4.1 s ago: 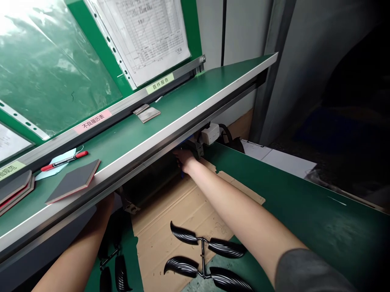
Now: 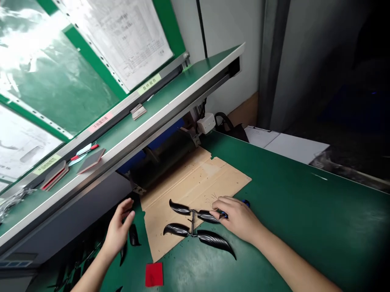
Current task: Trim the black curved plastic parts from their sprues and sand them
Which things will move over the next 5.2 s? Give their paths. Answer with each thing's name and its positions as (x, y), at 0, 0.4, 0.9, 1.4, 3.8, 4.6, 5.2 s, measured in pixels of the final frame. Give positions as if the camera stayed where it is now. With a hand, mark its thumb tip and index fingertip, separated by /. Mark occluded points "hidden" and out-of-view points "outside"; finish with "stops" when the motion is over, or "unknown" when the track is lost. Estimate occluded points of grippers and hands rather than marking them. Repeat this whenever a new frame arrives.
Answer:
black curved plastic parts set: (193, 223) (189, 229) (173, 258) outside outside outside outside
blue utility knife: (233, 210) (264, 261) (224, 284) hidden (197, 267) stops
red sanding pad: (154, 274) (154, 274) (154, 274) (154, 274) outside outside outside
right hand: (214, 211)/(215, 215) (218, 256)/(214, 240) outside unknown

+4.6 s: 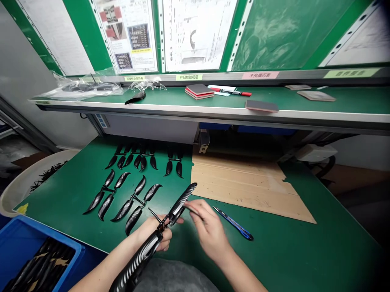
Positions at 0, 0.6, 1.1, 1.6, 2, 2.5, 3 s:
black curved plastic parts set: (164, 233) (168, 243) (181, 239) (166, 215) (174, 210) (153, 208) (165, 246)
red sanding pad: (194, 212) (203, 226) stops
right hand: (193, 216)/(183, 209) (188, 231)/(183, 214) (181, 235)/(182, 231) (202, 199)/(202, 199) (184, 213)/(185, 203) (179, 253)/(178, 230) (190, 258)/(185, 252)

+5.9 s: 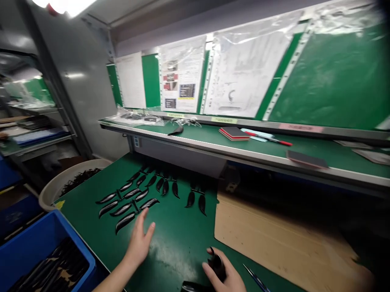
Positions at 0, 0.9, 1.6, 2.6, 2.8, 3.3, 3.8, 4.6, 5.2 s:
blue utility knife: (257, 280) outside outside outside outside outside outside outside outside
left hand: (153, 223)/(149, 210) (206, 268)/(211, 263) (220, 291)/outside outside outside outside outside outside outside

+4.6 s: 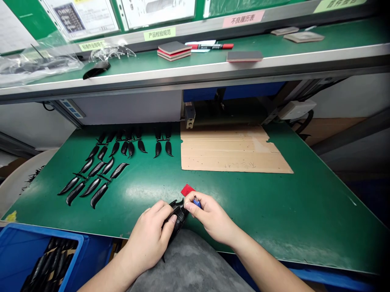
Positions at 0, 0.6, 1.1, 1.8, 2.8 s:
blue utility knife: (196, 204) (199, 207) (195, 212) (200, 211) (208, 198)
right hand: (185, 203)/(188, 209) (186, 202)/(188, 210) (184, 214)/(187, 220) (186, 212)/(189, 220) (180, 228)/(185, 210)

